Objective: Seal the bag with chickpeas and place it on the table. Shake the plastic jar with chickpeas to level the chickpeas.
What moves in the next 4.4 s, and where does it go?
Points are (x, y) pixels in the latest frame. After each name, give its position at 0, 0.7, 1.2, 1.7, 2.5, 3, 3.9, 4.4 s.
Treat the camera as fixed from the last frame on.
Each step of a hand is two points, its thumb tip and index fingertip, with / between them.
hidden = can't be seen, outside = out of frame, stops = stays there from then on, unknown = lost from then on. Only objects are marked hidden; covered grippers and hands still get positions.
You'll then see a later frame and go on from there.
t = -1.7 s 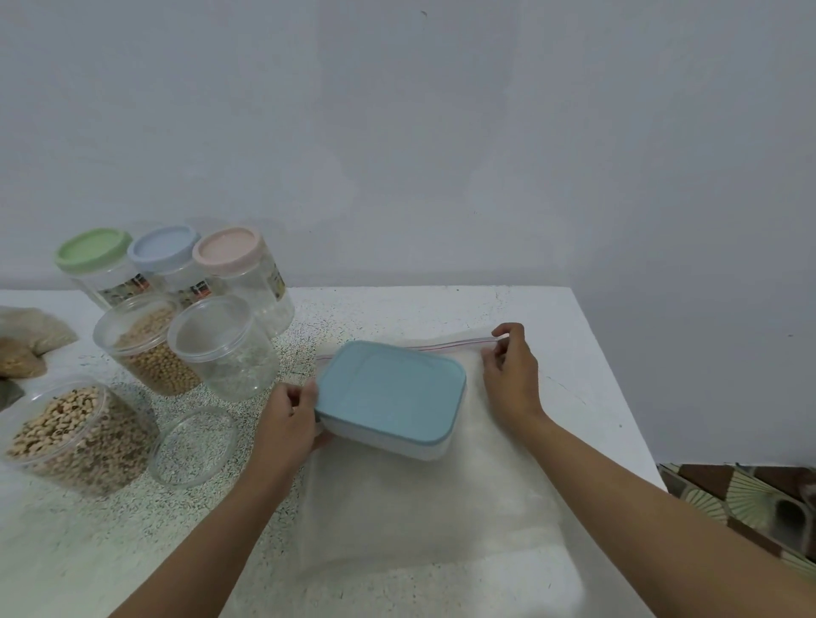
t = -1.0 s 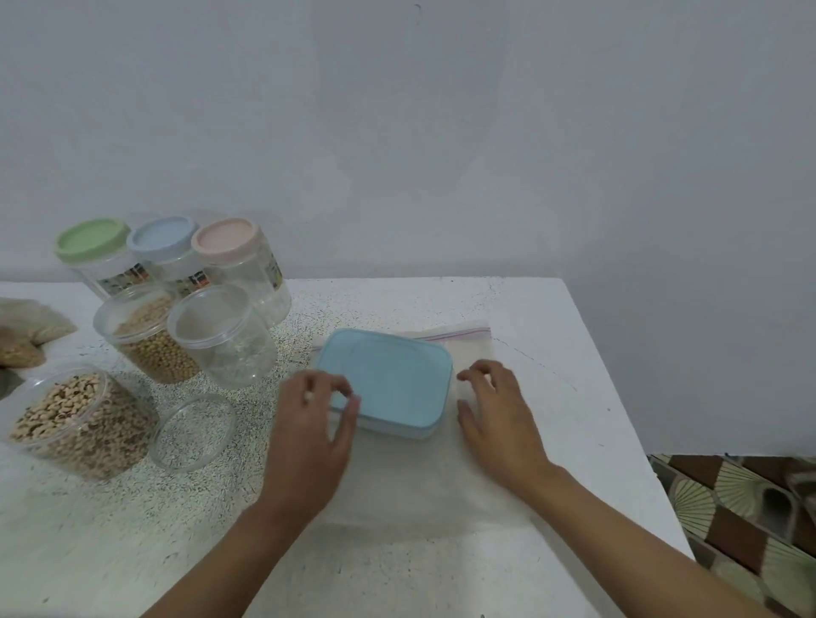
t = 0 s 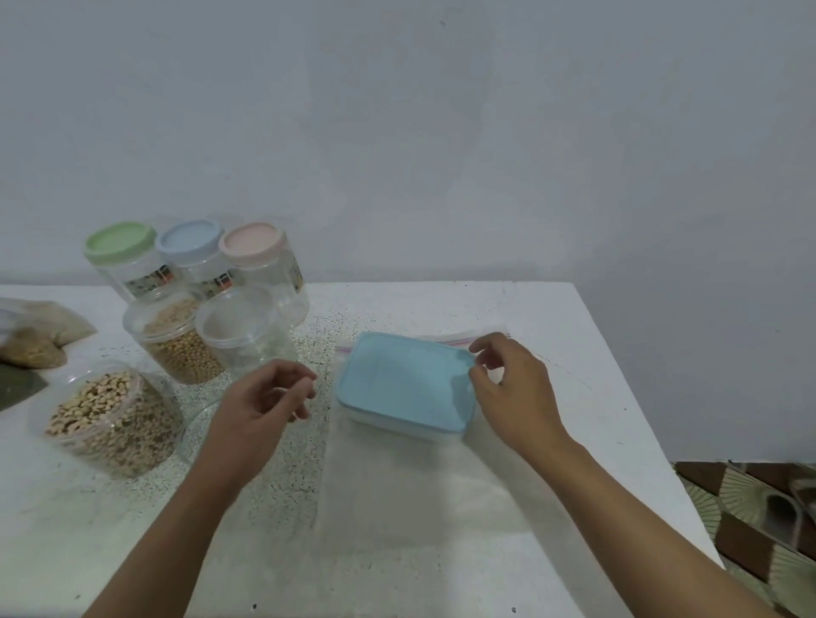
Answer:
clear lid of the bean jar: (204, 436) (204, 436) (200, 438) (96, 368) (42, 398) (53, 398) (65, 398) (54, 396)
left hand: (306, 387)/(313, 382) (61, 348)/(65, 348) (72, 359)/(99, 368) (23, 376)/(117, 372) (92, 443)/(123, 382) (77, 437)/(111, 371) (77, 438)/(109, 370) (65, 439)/(113, 373)
right hand: (477, 367)/(470, 354) (166, 367)/(165, 371) (168, 463)/(208, 401) (72, 357)/(101, 351) outside/(29, 371) (4, 439)/(43, 369) outside/(71, 359) (16, 445)/(29, 374)

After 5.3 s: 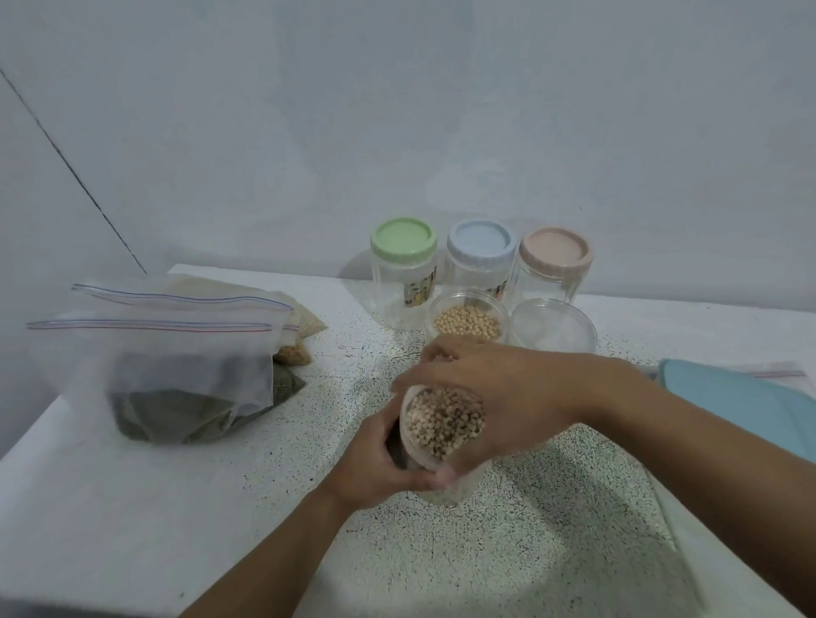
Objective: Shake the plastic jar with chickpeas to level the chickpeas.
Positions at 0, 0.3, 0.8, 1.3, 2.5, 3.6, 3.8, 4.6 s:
left hand: (456, 465)/(443, 388) (452, 463)/(435, 402) (456, 463)/(436, 394) (456, 470)/(435, 403) (456, 483)/(441, 381) (446, 487)/(446, 399) (449, 486)/(446, 394) (450, 461)/(445, 375)
right hand: (444, 482)/(388, 388) (465, 480)/(392, 405) (435, 491)/(399, 385) (472, 481)/(390, 405) (419, 480)/(398, 385) (436, 487)/(410, 386) (439, 487)/(406, 391) (415, 459)/(405, 394)

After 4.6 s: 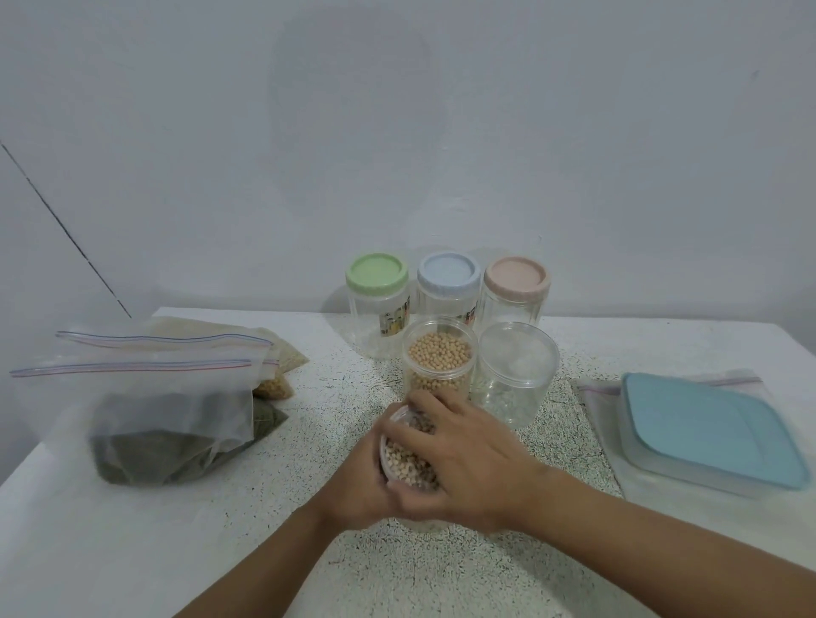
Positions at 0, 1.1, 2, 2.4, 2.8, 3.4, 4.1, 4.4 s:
clear jar of black-eyed beans: (413, 469) (430, 478) (416, 478) (408, 465) (380, 428) (369, 375) (370, 367) (370, 367)
clear lid of the bean jar: (421, 451) (430, 459) (423, 458) (407, 445) (377, 410) (365, 353) stops
empty clear plastic jar: (514, 373) (514, 373) (514, 373) (514, 373) (514, 373) (507, 422) (428, 476) (406, 466)
clear lid of the empty jar: (518, 353) (518, 353) (518, 353) (518, 353) (518, 353) (512, 399) (428, 445) (406, 444)
left hand: (426, 485)/(419, 400) (431, 516)/(430, 424) (429, 506)/(436, 435) (418, 511)/(399, 413) (393, 476)/(368, 399) (385, 401)/(347, 354) (406, 479)/(399, 411) (430, 517)/(424, 426)
right hand: (387, 482)/(378, 420) (433, 511)/(374, 435) (387, 485)/(385, 436) (407, 432)/(384, 396) (493, 360)/(494, 332) (486, 397)/(490, 382) (386, 462)/(396, 395) (354, 466)/(388, 403)

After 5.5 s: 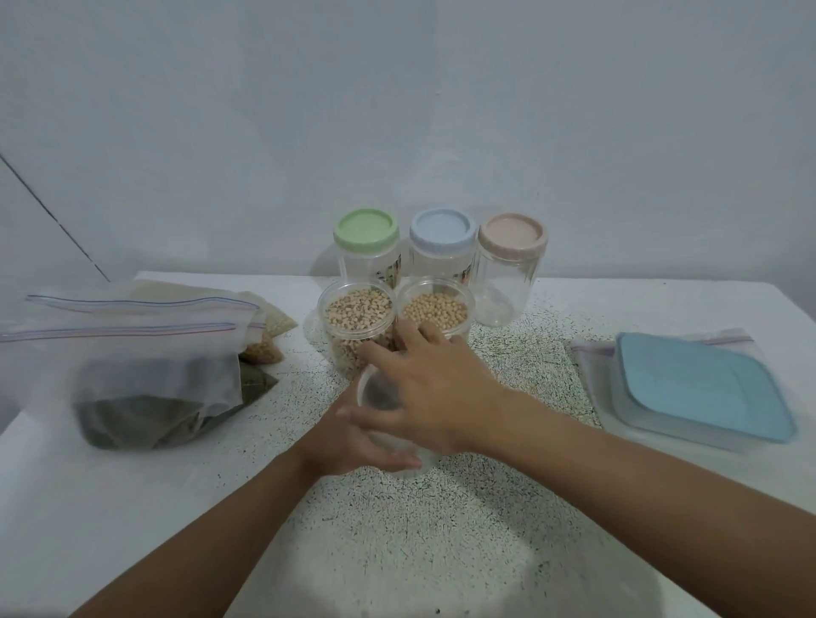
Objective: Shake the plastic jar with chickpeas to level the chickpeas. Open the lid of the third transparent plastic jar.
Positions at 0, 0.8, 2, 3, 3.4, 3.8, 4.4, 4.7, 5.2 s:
empty clear plastic jar: (399, 418) (400, 417) (411, 415) (467, 408) (484, 402) (493, 399) stops
clear lid of the empty jar: (398, 399) (395, 399) (506, 355) (531, 428) (553, 434) stops
zip bag of mung beans: (148, 389) (148, 389) (148, 389) (148, 389) (148, 389) (148, 389) (148, 389) (148, 389) (99, 386)
left hand: (417, 462)/(421, 379) (419, 459)/(434, 378) (418, 462)/(395, 364) (476, 466)/(466, 361) (499, 464)/(478, 358) (403, 407)/(415, 374) (155, 377)/(158, 367) (95, 347)/(101, 319) (118, 335)/(134, 328)
right hand: (346, 414)/(365, 357) (339, 401)/(341, 367) (499, 341)/(481, 309) (529, 413)/(505, 387) (538, 350)/(521, 353) (525, 333)/(513, 328) (285, 332)/(275, 331) (188, 324)/(194, 290) (147, 330)/(163, 327)

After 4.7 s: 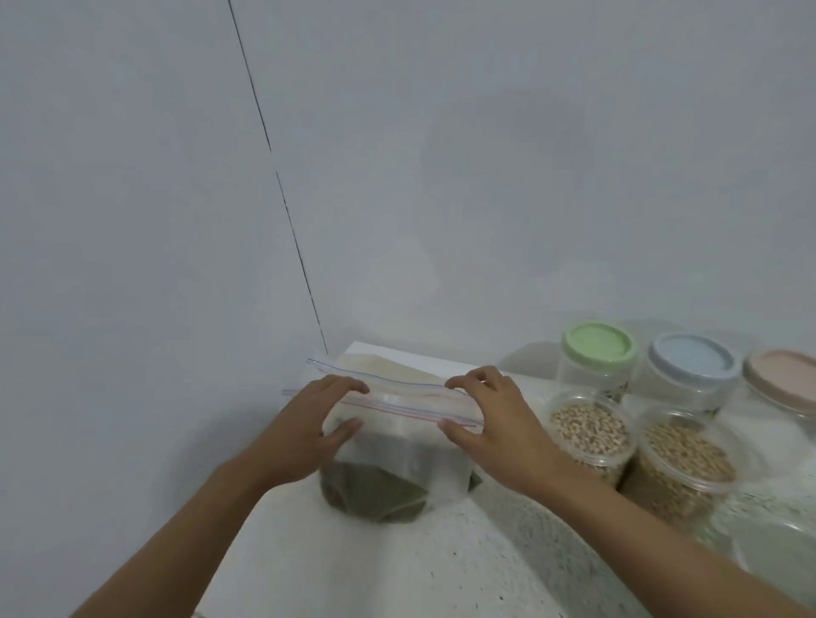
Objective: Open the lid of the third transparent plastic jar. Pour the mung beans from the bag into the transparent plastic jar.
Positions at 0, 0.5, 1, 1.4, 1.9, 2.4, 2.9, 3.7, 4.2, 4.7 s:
zip bag of mung beans: (389, 461) (360, 456) (358, 433) (381, 472) (505, 543) (531, 566) (528, 571) (518, 554) (519, 548) (533, 559)
left hand: (361, 420)/(370, 396) (378, 412)/(382, 406) (366, 384)/(364, 394) (408, 376)/(400, 386) (503, 395)/(499, 405) (535, 432)/(552, 465) (547, 461)/(537, 491) (405, 438)/(379, 458) (460, 423)/(425, 453) (490, 442)/(462, 482)
right hand: (441, 417)/(443, 384) (401, 413)/(412, 413) (406, 390)/(415, 398) (440, 357)/(452, 361) (526, 379)/(528, 381) (542, 445)/(541, 435) (530, 484)/(539, 476) (631, 462)/(640, 479) (565, 446)/(550, 445) (526, 399)/(555, 425)

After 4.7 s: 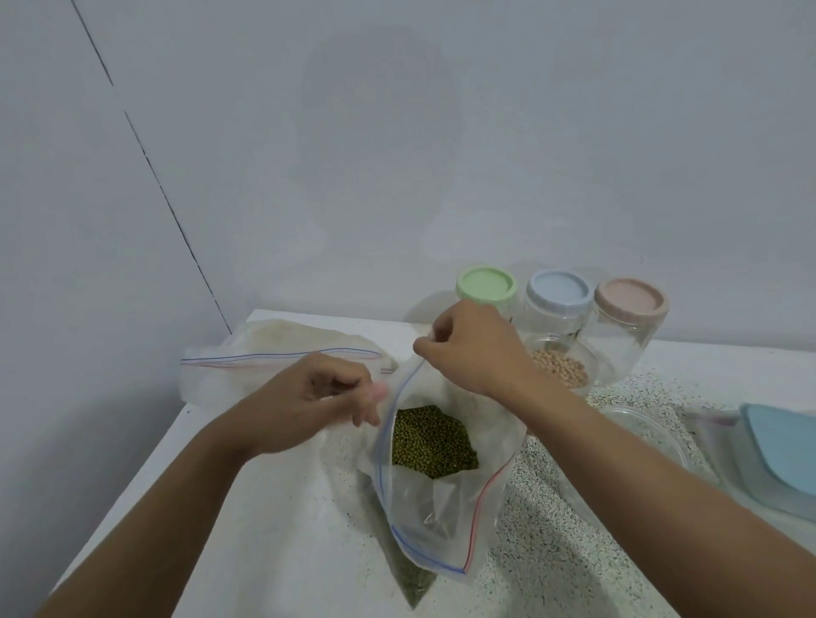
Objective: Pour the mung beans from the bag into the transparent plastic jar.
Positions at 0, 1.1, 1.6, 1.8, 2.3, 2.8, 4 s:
zip bag of mung beans: (433, 478) (446, 450) (475, 407) (479, 402) (482, 392) (477, 393) (491, 312)
left hand: (386, 381)/(363, 423) (408, 337)/(416, 341) (400, 297)/(406, 309) (404, 304)/(410, 314) (385, 302)/(392, 312) (375, 308)/(378, 314) (373, 198)/(381, 205)
right hand: (423, 340)/(448, 359) (431, 281)/(449, 297) (461, 243)/(468, 256) (479, 248)/(483, 262) (493, 256)/(502, 276) (499, 267)/(511, 283) (584, 157)/(589, 168)

